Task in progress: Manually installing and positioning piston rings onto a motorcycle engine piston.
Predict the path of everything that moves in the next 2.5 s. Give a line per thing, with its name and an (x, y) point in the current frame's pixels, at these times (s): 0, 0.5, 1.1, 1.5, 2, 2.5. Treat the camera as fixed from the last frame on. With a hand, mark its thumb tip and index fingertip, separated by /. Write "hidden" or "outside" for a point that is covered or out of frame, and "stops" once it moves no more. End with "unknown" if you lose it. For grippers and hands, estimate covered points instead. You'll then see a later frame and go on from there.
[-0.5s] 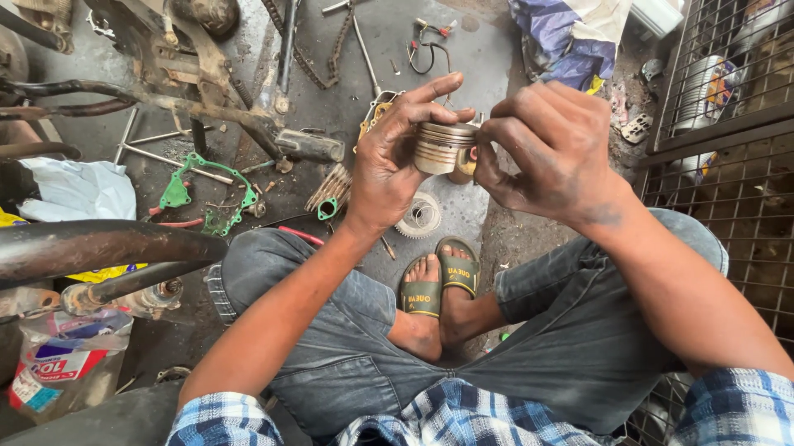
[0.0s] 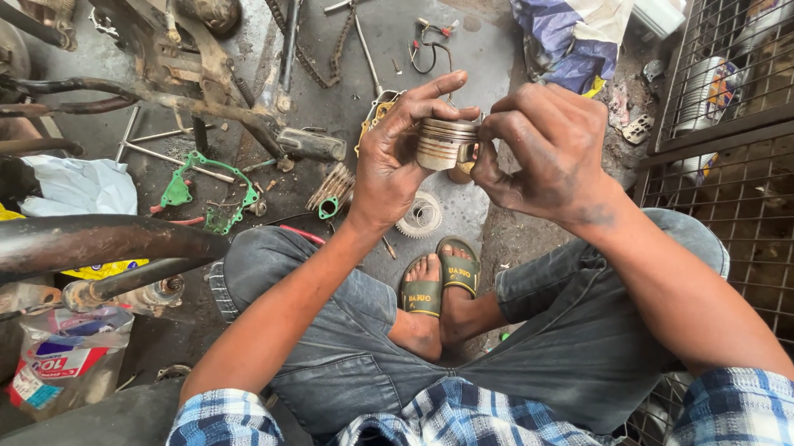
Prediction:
left hand: (460, 154)/(457, 118) (457, 157)/(454, 119) (443, 160)/(445, 123) (437, 145)/(452, 86) (469, 173)/(454, 93) (469, 179)/(459, 98)
right hand: (486, 142)/(493, 129) (487, 141)/(499, 130) (479, 146)/(476, 121) (478, 150)/(484, 125) (480, 147)/(464, 99) (481, 143)/(464, 106)

